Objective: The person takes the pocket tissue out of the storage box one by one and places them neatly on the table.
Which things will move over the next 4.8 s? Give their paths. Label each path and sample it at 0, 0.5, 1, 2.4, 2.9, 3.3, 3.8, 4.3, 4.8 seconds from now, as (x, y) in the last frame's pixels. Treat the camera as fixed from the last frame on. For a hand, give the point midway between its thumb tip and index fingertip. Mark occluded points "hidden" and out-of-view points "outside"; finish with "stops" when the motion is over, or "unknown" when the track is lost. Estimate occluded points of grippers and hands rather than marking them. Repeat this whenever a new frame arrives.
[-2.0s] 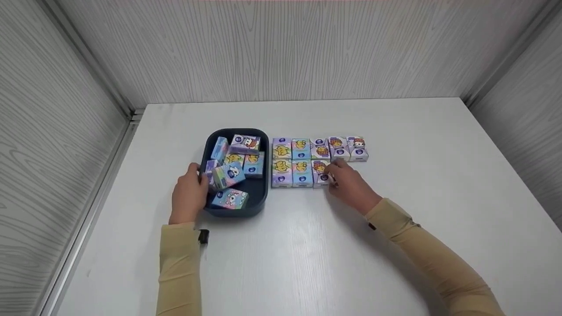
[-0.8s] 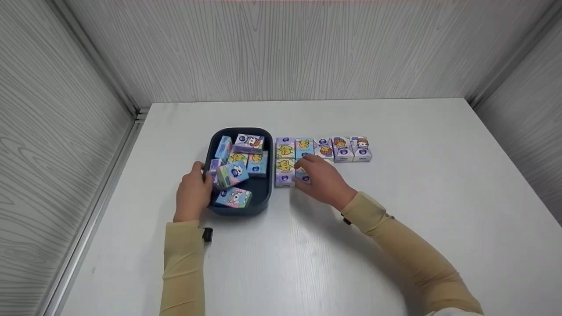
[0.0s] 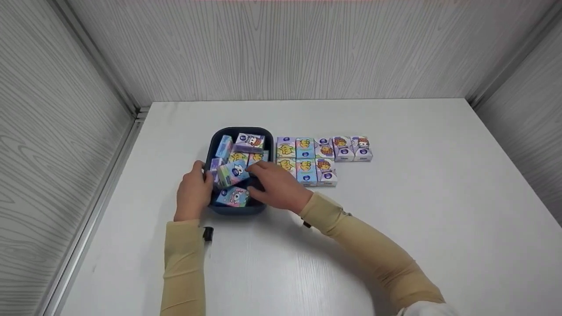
blue and green tissue pack with white cartoon: (234, 173) (231, 174) (230, 175) (232, 180) (237, 178) (244, 172) (255, 167) (262, 163) (281, 161)
right hand: (243, 175) (228, 171) (222, 173) (223, 179) (228, 177) (235, 169) (246, 162) (255, 160) (272, 158)

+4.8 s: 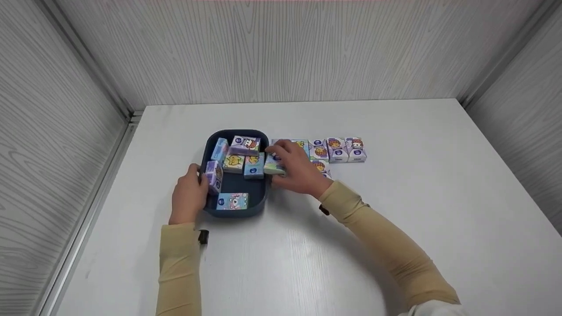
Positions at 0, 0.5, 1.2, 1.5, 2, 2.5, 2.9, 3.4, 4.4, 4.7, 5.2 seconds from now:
blue and green tissue pack with white cartoon: (276, 163) (292, 163) (318, 163) (328, 163) (343, 169) (349, 179) (347, 184) (348, 186) (341, 174) stops
right hand: (266, 160) (282, 159) (307, 160) (319, 159) (334, 165) (342, 174) (342, 182) (342, 185) (343, 177) (341, 176) (339, 175)

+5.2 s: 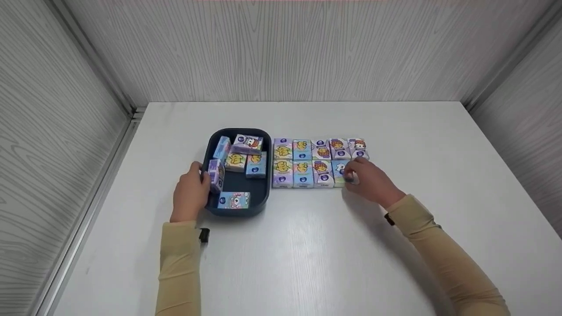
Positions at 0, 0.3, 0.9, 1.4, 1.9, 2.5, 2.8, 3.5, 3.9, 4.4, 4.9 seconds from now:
blue and pink tissue pack: (234, 200) (234, 200) (234, 200) (234, 200) (234, 200) (231, 199) (232, 197) (236, 190) (245, 177) (264, 162) (293, 157)
right hand: (341, 176) (325, 171) (277, 168) (244, 178) (230, 192) (227, 193) (227, 191) (234, 185) (242, 173) (262, 159) (291, 154)

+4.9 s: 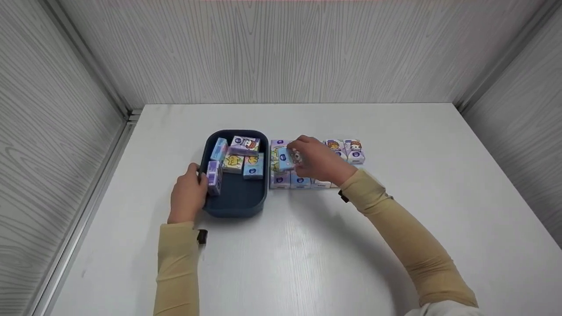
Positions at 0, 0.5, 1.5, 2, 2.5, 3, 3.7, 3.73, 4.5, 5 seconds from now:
blue and pink tissue pack: (290, 158) (325, 158) (368, 175) (358, 174) stops
purple and white tissue pack with cat cartoon: (245, 145) (245, 145) (245, 145) (245, 145) (245, 145) (245, 145) (243, 146) (243, 146) (240, 152) (277, 155)
right hand: (289, 155) (321, 155) (364, 170) (357, 166) (335, 153) (265, 146) (240, 145) (240, 145) (238, 150) (275, 154)

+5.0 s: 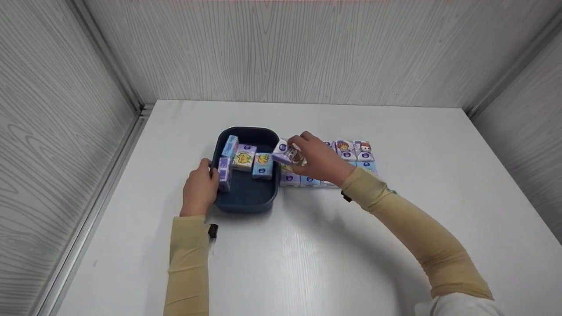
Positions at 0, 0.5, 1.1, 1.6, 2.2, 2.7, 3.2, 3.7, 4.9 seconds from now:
purple and white tissue pack with cat cartoon: (288, 154) (314, 198) (306, 216) (292, 201) stops
purple tissue pack with girl cartoon: (225, 173) (225, 173) (225, 173) (225, 173) (225, 173) (225, 173) (224, 170) (223, 171) (237, 163)
right hand: (287, 153) (311, 196) (303, 215) (288, 204) (282, 196) (239, 170) (218, 165) (218, 169) (230, 157)

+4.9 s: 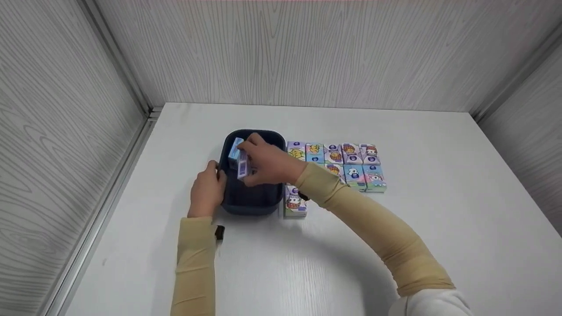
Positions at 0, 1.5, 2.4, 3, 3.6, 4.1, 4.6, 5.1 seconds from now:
purple tissue pack with girl cartoon: (244, 165) (329, 211) (323, 207) (319, 201) stops
right hand: (238, 159) (318, 205) (320, 207) (317, 204) (280, 175) (259, 169) stops

